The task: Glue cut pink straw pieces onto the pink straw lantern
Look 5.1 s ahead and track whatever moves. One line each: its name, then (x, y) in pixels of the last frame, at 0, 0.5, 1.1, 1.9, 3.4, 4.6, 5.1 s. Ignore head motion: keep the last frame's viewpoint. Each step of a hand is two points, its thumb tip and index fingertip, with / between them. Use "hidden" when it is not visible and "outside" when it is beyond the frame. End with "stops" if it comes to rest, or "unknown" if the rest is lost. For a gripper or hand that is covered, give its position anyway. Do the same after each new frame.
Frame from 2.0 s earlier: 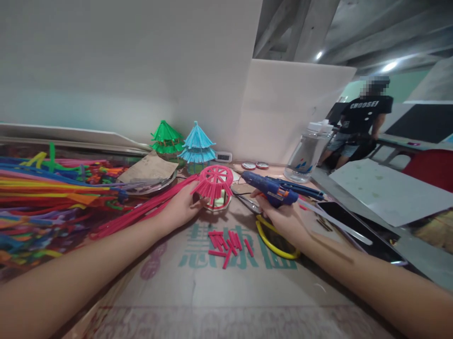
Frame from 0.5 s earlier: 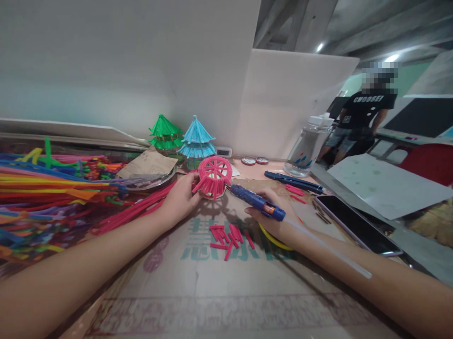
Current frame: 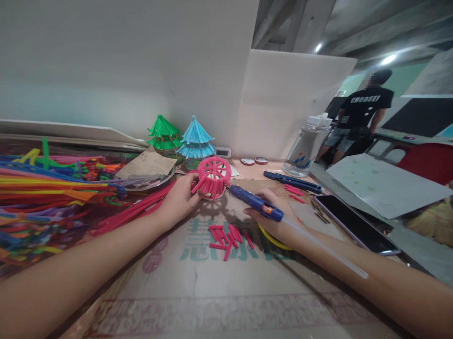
blue hot glue gun: (258, 203) (258, 203) (260, 205) (257, 204) (257, 204) (276, 170) (246, 156)
right hand: (244, 211)/(247, 201) (245, 211)/(246, 201) (245, 210)/(248, 201) (246, 211)/(247, 201) (243, 211)/(247, 198) (261, 174)/(260, 185) (243, 163)/(247, 164)

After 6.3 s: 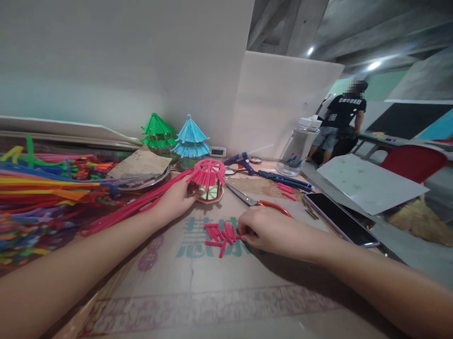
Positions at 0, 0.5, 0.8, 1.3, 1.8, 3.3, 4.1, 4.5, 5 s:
pink straw lantern: (209, 179) (211, 181) (211, 181) (212, 182) (212, 183) (214, 187) stops
short pink straw piece: (239, 237) (227, 185) (225, 192) (224, 192) (223, 193) (227, 188) (227, 188) (228, 188) hidden
left hand: (204, 190)/(205, 182) (205, 192)/(204, 182) (210, 197)/(210, 184) (208, 198)/(210, 185) (206, 198)/(210, 186) (202, 197)/(198, 200) stops
right hand: (247, 235)/(247, 241) (230, 184)/(229, 182) (228, 192)/(230, 199) (229, 197)/(232, 205) (226, 193)/(230, 201) (221, 197)/(222, 183) (223, 195)/(222, 185) (222, 197)/(220, 179) (220, 195)/(218, 184)

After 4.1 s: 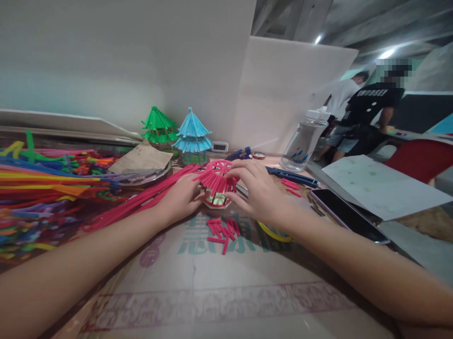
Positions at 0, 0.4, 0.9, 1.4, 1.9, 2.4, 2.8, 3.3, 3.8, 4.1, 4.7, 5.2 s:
left hand: (206, 192)/(204, 195) (205, 192)/(201, 196) (206, 193)/(202, 196) (206, 193)/(206, 190) (205, 193)/(210, 189) (206, 188)/(208, 187) (209, 193)/(204, 193) (197, 193)/(200, 193) (211, 199)/(210, 194) (214, 194)/(211, 189) (209, 190)/(208, 190) (208, 190)/(206, 190)
right hand: (225, 191)/(225, 181) (225, 193)/(223, 174) (223, 191)/(220, 179) (231, 198)/(224, 176) (227, 195)/(225, 177) (235, 181)/(232, 174) (232, 189)/(230, 190) (236, 192)/(231, 187) (235, 191)/(229, 189) (231, 193)/(228, 192) (238, 185)/(235, 181) (249, 161)/(251, 157)

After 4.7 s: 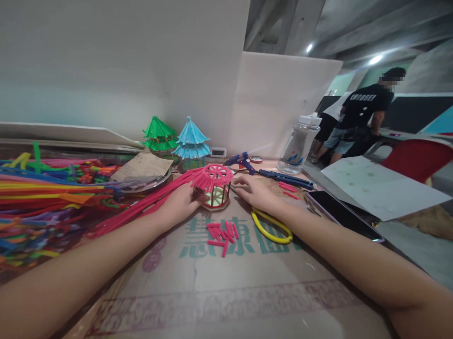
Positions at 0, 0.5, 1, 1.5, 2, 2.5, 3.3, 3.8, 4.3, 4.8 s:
blue hot glue gun: (241, 160) (240, 159) (246, 168) (262, 193) (253, 200) stops
right hand: (236, 189)/(234, 185) (247, 166)/(248, 161) unknown

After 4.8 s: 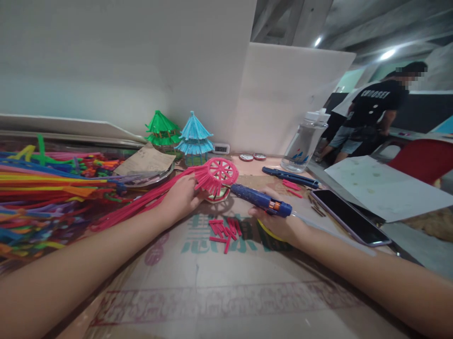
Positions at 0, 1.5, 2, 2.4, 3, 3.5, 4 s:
blue hot glue gun: (260, 200) (261, 200) (260, 200) (260, 199) (268, 190) (263, 188) (262, 195)
right hand: (242, 210)/(251, 205) (245, 208)/(248, 195) (243, 210)/(247, 198) (243, 209)/(248, 199) (259, 199)/(253, 201) (256, 194)/(248, 206) (250, 203)/(254, 206)

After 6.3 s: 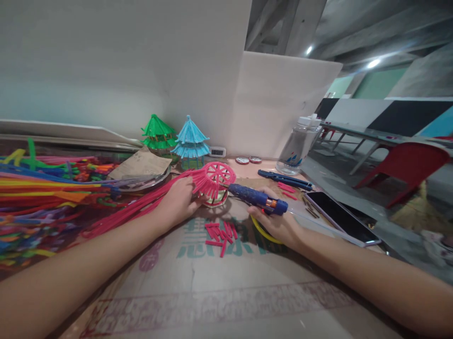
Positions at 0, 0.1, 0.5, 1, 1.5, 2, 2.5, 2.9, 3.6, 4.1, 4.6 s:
blue hot glue gun: (258, 198) (256, 200) (254, 201) (249, 154) (236, 161) stops
short pink straw piece: hidden hidden hidden hidden hidden (233, 232) (234, 210) (228, 190) (226, 194) (222, 195) (222, 196)
right hand: (243, 206)/(247, 201) (240, 210)/(248, 204) (240, 211)/(248, 205) (242, 159)/(245, 165) (238, 175)/(240, 170) (237, 226)/(233, 236) (238, 208)/(231, 211) (226, 192)/(229, 200) (228, 191)/(232, 209) (220, 197)/(227, 214) (221, 196)/(225, 215)

